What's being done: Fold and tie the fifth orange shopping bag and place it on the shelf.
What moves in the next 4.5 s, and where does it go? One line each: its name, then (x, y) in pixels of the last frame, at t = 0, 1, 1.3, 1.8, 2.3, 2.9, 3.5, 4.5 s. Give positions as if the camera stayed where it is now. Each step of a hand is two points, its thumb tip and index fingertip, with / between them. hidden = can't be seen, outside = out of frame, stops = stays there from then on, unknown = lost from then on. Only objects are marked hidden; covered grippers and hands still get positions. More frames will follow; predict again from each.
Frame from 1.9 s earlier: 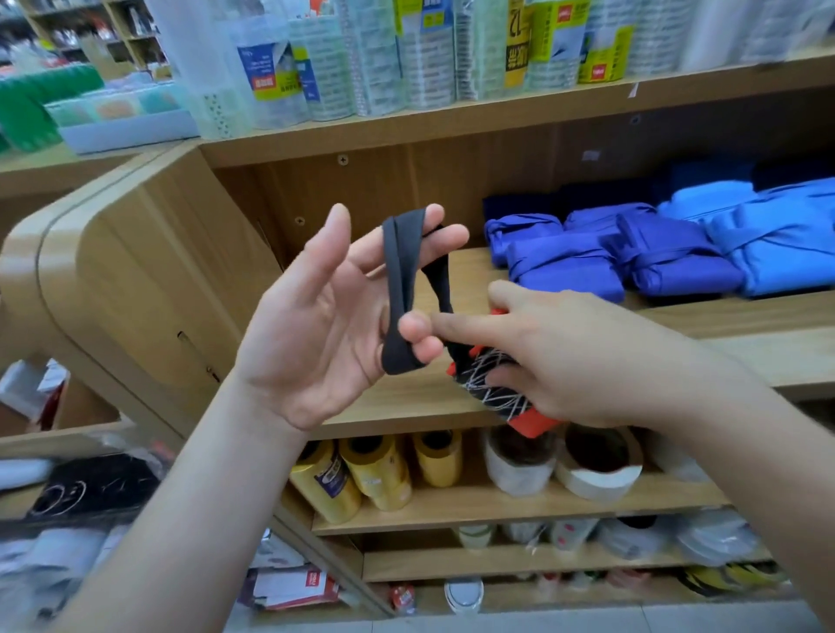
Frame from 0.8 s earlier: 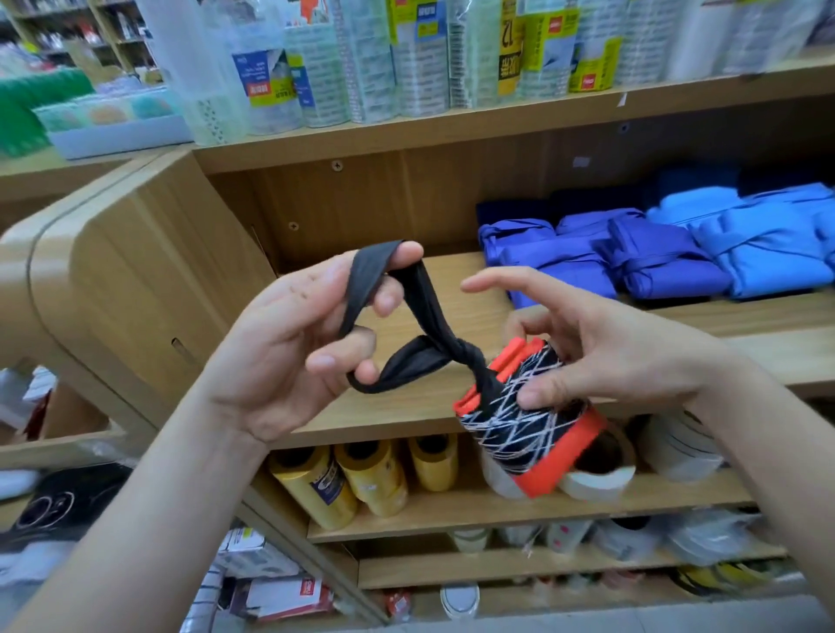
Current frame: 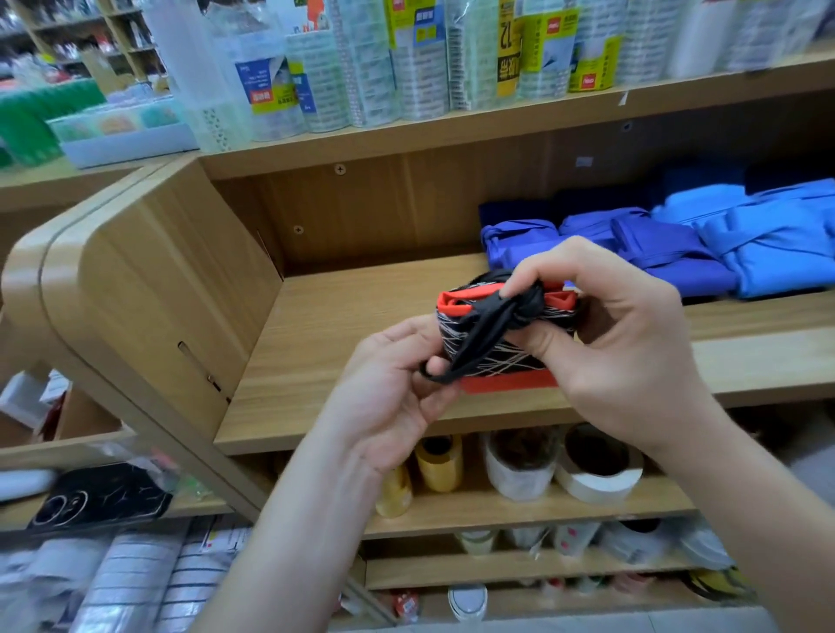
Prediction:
orange shopping bag with black-and-white pattern: (506, 337) (519, 314) (517, 325) (506, 307) (469, 329) (565, 388) outside outside
left hand: (456, 327)/(467, 316) (456, 334)/(472, 315) (461, 332)/(468, 309) (464, 345)/(482, 332) (494, 368)/(471, 331) (539, 359)/(537, 338) outside outside
right hand: (504, 323)/(506, 291) (531, 286)/(553, 256) (534, 304)/(559, 270) (537, 285)/(552, 251) (501, 287)/(483, 281) (636, 348)/(601, 327) outside outside

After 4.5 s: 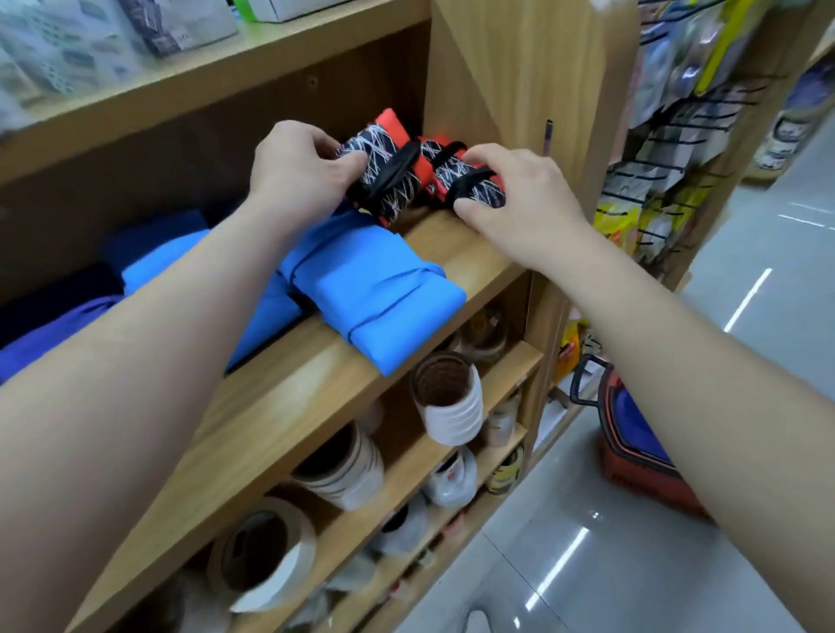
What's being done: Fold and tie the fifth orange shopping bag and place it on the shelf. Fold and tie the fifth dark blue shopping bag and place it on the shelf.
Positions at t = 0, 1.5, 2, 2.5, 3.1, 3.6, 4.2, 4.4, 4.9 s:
orange shopping bag with black-and-white pattern: (382, 167) (371, 194) (371, 194) hidden hidden hidden hidden hidden hidden
dark blue shopping bag: (639, 424) (639, 424) (639, 424) (639, 424) (639, 424) (639, 424) (639, 424) (682, 425) (699, 398)
left hand: (372, 149)/(358, 164) (323, 262)/(331, 214) (316, 259)/(316, 206) (427, 201)/(455, 202) (716, 421)/(720, 428) (680, 398)/(685, 401) (630, 454)/(629, 456) (663, 435)/(674, 441) (653, 355)/(668, 351)
right hand: (458, 198)/(464, 157) (406, 339)/(381, 261) (400, 307)/(388, 233) (594, 283)/(563, 283) outside outside (723, 474)/(720, 462) (700, 470)/(694, 429) (778, 436)/(776, 433)

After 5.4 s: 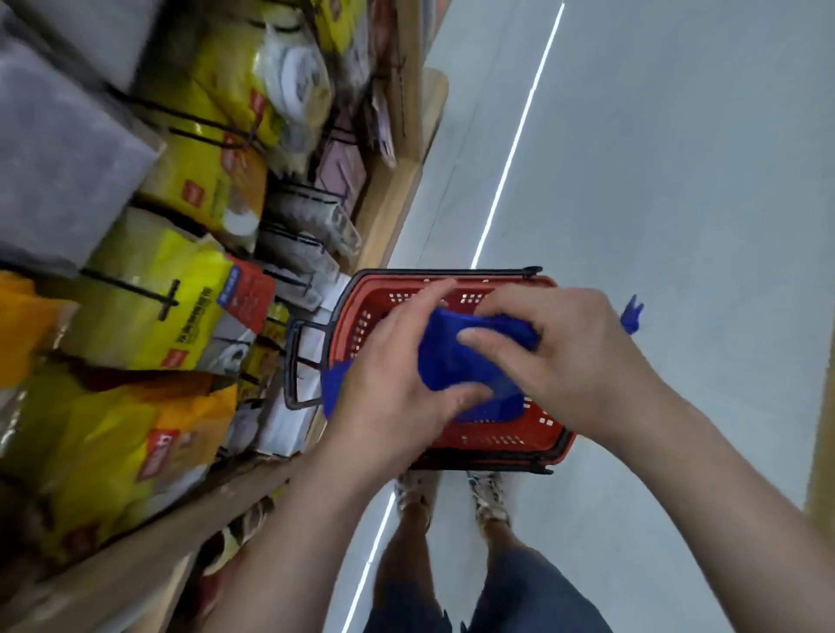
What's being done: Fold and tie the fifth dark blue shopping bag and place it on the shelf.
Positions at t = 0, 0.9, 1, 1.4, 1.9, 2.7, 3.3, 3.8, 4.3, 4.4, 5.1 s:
dark blue shopping bag: (463, 365) outside outside hidden hidden hidden hidden hidden hidden hidden hidden
left hand: (486, 388)/(465, 291) outside unknown

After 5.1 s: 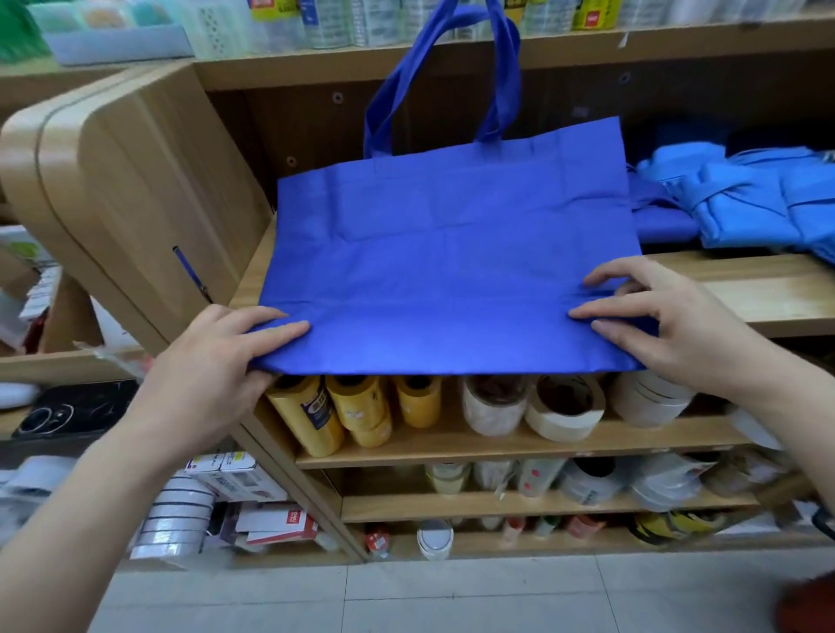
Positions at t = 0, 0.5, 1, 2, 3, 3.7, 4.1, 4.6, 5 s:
dark blue shopping bag: (450, 261) (454, 264) (453, 280) (449, 275) (473, 309) (421, 301) (414, 354) (392, 228) (405, 241)
left hand: (271, 377)/(302, 325) (273, 304)/(273, 288) (281, 300)/(256, 260) (286, 302)/(279, 292) (455, 311)/(441, 279) (314, 323)/(342, 309) (348, 353)/(380, 315) (374, 283)/(358, 274) (384, 293)/(398, 271)
right hand: (585, 331)/(569, 314) (655, 325)/(636, 317) (619, 271)/(639, 236) (631, 275)/(630, 288) (622, 203)/(615, 130) (430, 202)/(458, 114) (436, 249)/(409, 175) (424, 265)/(432, 232) (420, 275)/(414, 244)

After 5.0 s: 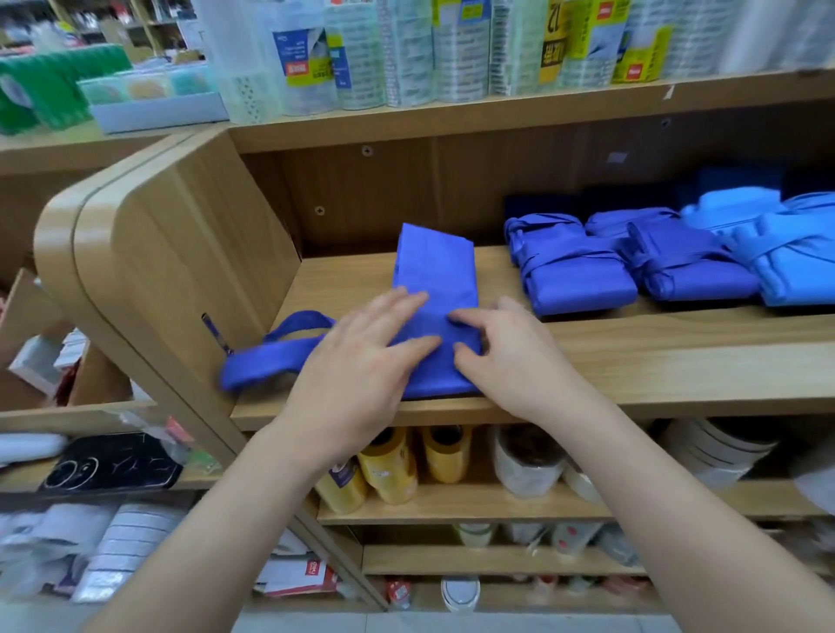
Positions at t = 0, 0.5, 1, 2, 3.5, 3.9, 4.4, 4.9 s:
dark blue shopping bag: (437, 300) (430, 355) (425, 323) (471, 332) (609, 352) (679, 333) (583, 332) (547, 350)
left hand: (416, 358)/(429, 331) (379, 401)/(420, 373) (403, 320)/(385, 321) (433, 362)/(436, 304) (471, 388)/(475, 350) (445, 414)/(433, 396) (431, 231)/(454, 184) (526, 256)/(562, 205)
right hand: (453, 336)/(446, 300) (408, 303)/(435, 262) (458, 257)/(432, 267) (461, 344)/(503, 319) (592, 337)/(567, 322) (698, 318)/(616, 310) (574, 357)/(559, 247) (501, 344)/(497, 300)

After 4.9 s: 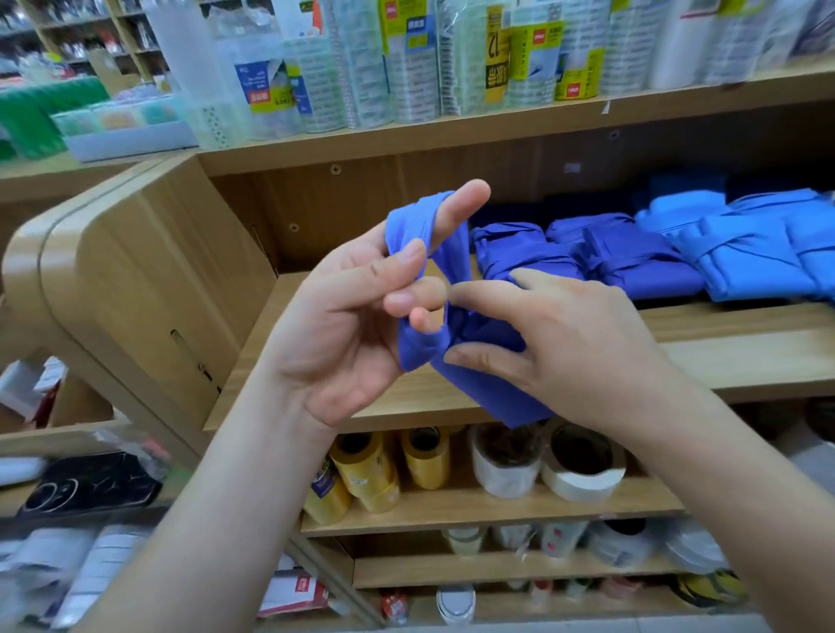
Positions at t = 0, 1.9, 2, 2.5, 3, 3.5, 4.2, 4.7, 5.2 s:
dark blue shopping bag: (485, 350) (540, 342) (552, 356) (568, 337) (583, 310) (612, 290) (578, 323) (615, 347) (717, 344)
right hand: (447, 346)/(447, 306) (549, 370)/(525, 319) (551, 377)/(546, 333) (568, 313)/(597, 257) (615, 273)/(628, 258) (589, 278)/(662, 256) (631, 253)/(602, 306) (622, 339)/(616, 279) (760, 289)/(709, 298)

